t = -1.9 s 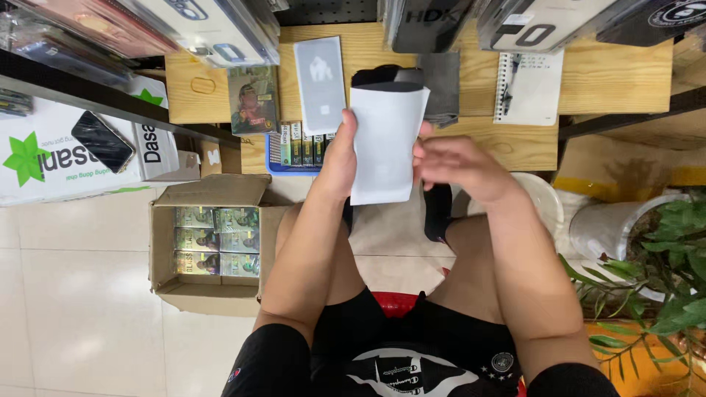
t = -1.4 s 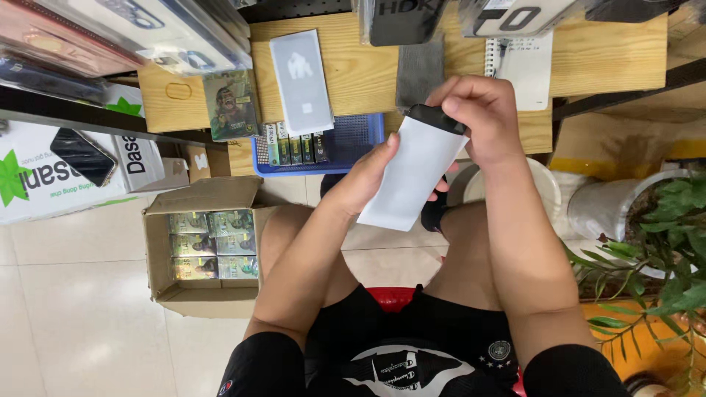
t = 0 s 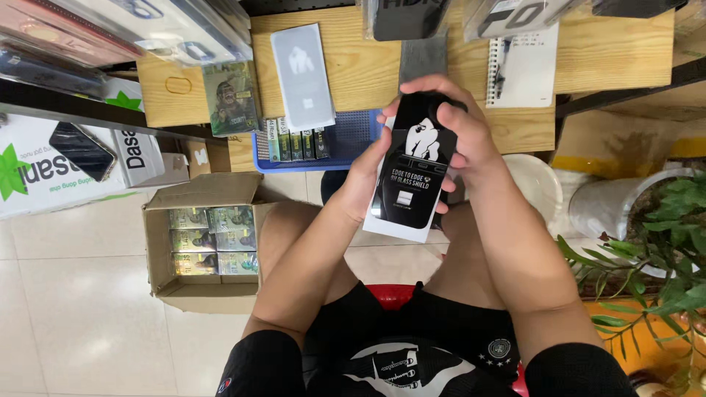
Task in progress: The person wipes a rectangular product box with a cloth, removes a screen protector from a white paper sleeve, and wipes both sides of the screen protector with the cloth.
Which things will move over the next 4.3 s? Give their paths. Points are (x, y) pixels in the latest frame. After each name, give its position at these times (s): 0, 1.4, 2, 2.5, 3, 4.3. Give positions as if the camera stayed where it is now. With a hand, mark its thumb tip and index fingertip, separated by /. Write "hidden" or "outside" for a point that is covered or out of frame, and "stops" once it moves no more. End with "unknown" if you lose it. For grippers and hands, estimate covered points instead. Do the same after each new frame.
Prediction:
black glass screen protector with gorilla logo: (415, 161) (336, 109) (348, 121) (390, 144) (385, 142) (350, 123)
white paper sleeve: (406, 180) (330, 124) (339, 129) (377, 147) (378, 147) (345, 132)
left hand: (385, 130)/(449, 144) (292, 84)/(365, 81) (306, 92)/(370, 95) (357, 111)/(414, 126) (354, 110)/(392, 103) (312, 94)/(365, 83)
right hand: (441, 109)/(405, 91) (359, 200)/(335, 158) (366, 208)/(337, 161) (428, 147)/(411, 85) (384, 169)/(363, 104) (344, 212)/(323, 157)

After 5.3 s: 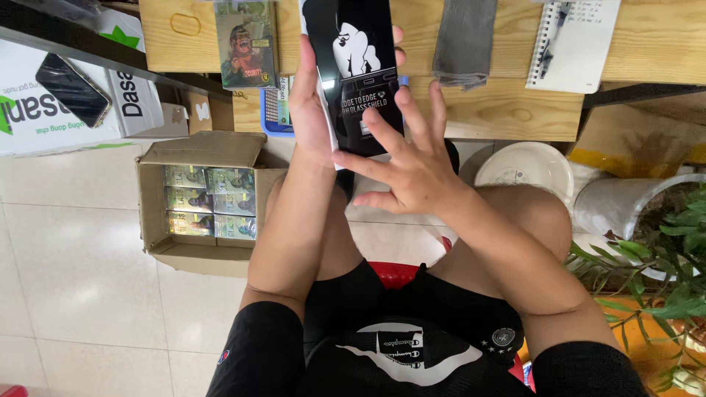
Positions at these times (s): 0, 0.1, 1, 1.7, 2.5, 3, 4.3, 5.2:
black glass screen protector with gorilla logo: (356, 75) (352, 75) (369, 83) (349, 79) (409, 105) (382, 85) (408, 105) (404, 100)
white paper sleeve: (346, 88) (346, 88) (362, 93) (349, 90) (395, 109) (375, 96) (397, 110) (394, 103)
left hand: (305, 41)/(382, 24) (298, 38)/(380, 24) (315, 45)/(398, 30) (292, 38)/(379, 22) (379, 62)/(442, 85) (335, 38)/(415, 44) (378, 71)/(440, 80) (366, 49)/(427, 62)
right hand: (355, 206)/(332, 155) (355, 212)/(330, 163) (388, 164)/(383, 97) (399, 181)/(374, 124) (455, 124)/(445, 52) (376, 202)/(343, 148) (458, 119)/(469, 33) (455, 121)/(455, 37)

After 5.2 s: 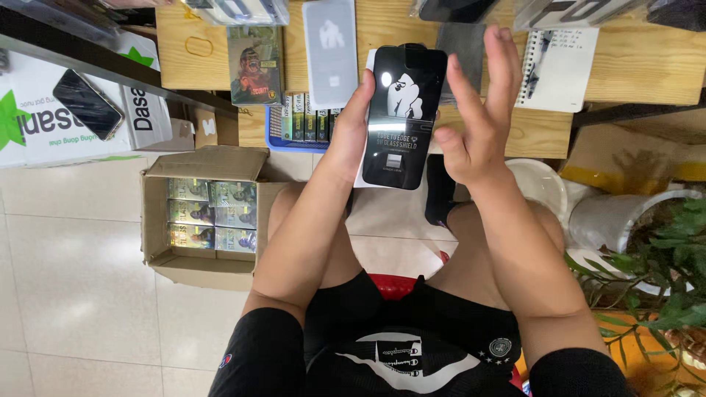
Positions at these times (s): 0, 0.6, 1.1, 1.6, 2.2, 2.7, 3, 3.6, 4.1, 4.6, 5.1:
black glass screen protector with gorilla logo: (402, 117) (383, 100) (365, 88) (348, 76) (347, 71) (346, 72) (353, 75) (359, 76) (350, 75) (363, 79) (407, 118)
white paper sleeve: (393, 119) (373, 105) (357, 94) (342, 84) (344, 82) (343, 83) (349, 86) (353, 88) (347, 86) (348, 95) (391, 118)
left hand: (367, 71)/(422, 83) (342, 60)/(414, 52) (315, 57)/(363, 13) (296, 44)/(350, 7) (294, 43)/outside (291, 42)/(311, 6) (297, 45)/(319, 9) (308, 46)/(327, 10) (295, 44)/(322, 10) (322, 47)/(332, 8) (401, 85)/(411, 42)
right hand: (448, 135)/(447, 61) (427, 150)/(417, 87) (414, 162)/(402, 106) (405, 174)/(393, 122) (394, 181)/(383, 137) (398, 180)/(390, 132) (397, 178)/(388, 135) (393, 191)/(379, 145) (406, 177)/(396, 131) (393, 198)/(375, 151) (425, 153)/(398, 111)

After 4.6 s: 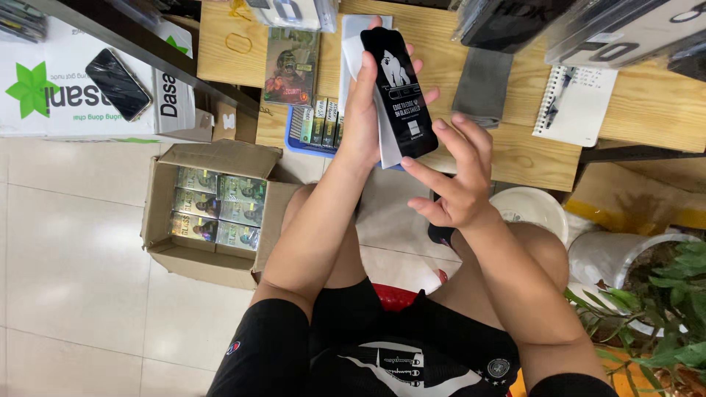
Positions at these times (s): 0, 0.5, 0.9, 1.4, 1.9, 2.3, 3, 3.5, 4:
black glass screen protector with gorilla logo: (398, 93) (436, 133) (446, 135) (466, 143) (494, 142) (495, 141) (495, 140) (480, 130) (476, 112)
white paper sleeve: (382, 106) (420, 132) (433, 136) (433, 129) (412, 120) (418, 123) (421, 127) (430, 121) (457, 115)
left hand: (367, 58)/(377, 25) (436, 102)/(447, 64) (469, 149)/(467, 83) (457, 132)/(448, 67) (428, 113)/(425, 60) (432, 113)/(433, 64) (430, 113)/(435, 67) (447, 116)/(422, 57) (469, 138)/(468, 96)
right hand: (418, 207)/(404, 160) (454, 167)/(429, 126) (491, 142)/(465, 103) (510, 120)/(497, 63) (565, 107)/(513, 70) (565, 107)/(514, 71) (568, 104)/(509, 73) (538, 101)/(501, 62) (485, 103)/(491, 66)

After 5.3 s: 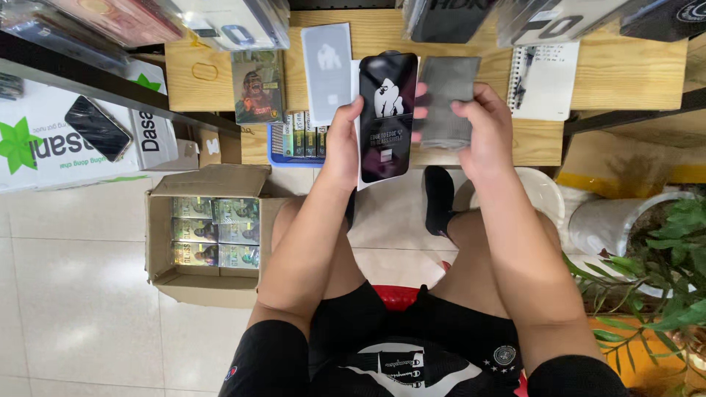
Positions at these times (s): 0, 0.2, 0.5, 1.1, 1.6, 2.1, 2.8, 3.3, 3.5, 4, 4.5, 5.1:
black glass screen protector with gorilla logo: (387, 117) (397, 120) (397, 122) (397, 122) (398, 141) (364, 102) (399, 125) (408, 145) (409, 139) (406, 139) (402, 147) (380, 114)
white paper sleeve: (374, 124) (384, 128) (382, 129) (383, 129) (385, 140) (350, 112) (380, 128) (396, 137) (395, 140) (390, 140) (391, 144) (368, 126)
gray cleaning cloth: (448, 101) (451, 96) (455, 104) (481, 101) (419, 109) (376, 164) (474, 111) (437, 119) (449, 116) (449, 116) (441, 109) (392, 146)
left hand: (357, 91)/(411, 83) (370, 96)/(419, 88) (370, 98)/(418, 96) (377, 98)/(413, 85) (382, 112)/(412, 101) (328, 86)/(385, 68) (375, 107)/(410, 89) (414, 121)/(424, 93) (401, 122)/(419, 95) (393, 122)/(416, 107) (399, 120)/(421, 102) (348, 96)/(405, 85)
right hand: (450, 108)/(454, 96) (434, 116)/(445, 100) (457, 124)/(443, 99) (476, 96)/(485, 88) (419, 128)/(394, 116) (373, 179)/(358, 177) (476, 99)/(496, 83) (429, 110)/(433, 102) (449, 103)/(444, 94) (453, 101)/(447, 91) (424, 126)/(422, 101) (378, 175)/(361, 151)

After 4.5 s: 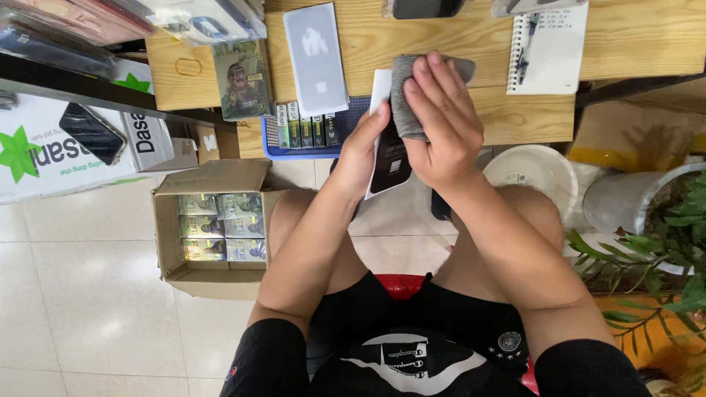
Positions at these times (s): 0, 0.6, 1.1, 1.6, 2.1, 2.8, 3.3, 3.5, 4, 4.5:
black glass screen protector with gorilla logo: (393, 135) (367, 101) (339, 87) (343, 97) (383, 108) (362, 96) (326, 89) (324, 86) (357, 97) (380, 107)
white paper sleeve: (382, 132) (355, 114) (325, 99) (335, 106) (371, 114) (348, 105) (313, 99) (311, 97) (350, 105) (361, 109)
gray cleaning cloth: (426, 93) (379, 135) (361, 170) (426, 150) (481, 91) (376, 138) (362, 171) (399, 176) (446, 74) (442, 66)
left hand: (388, 106)/(412, 84) (331, 83)/(392, 67) (298, 71)/(350, 41) (296, 75)/(356, 42) (346, 86)/(405, 62) (324, 76)/(384, 59) (278, 63)/(333, 30) (273, 62)/(325, 26) (315, 74)/(372, 47) (360, 88)/(395, 58)
right hand: (412, 111)/(408, 84) (367, 167)/(347, 143) (356, 194)/(334, 181) (432, 141)/(437, 145) (492, 88)/(495, 69) (366, 168)/(343, 151) (368, 189)/(345, 183) (401, 158)/(402, 153) (457, 50)/(454, 47) (438, 53)/(454, 25)

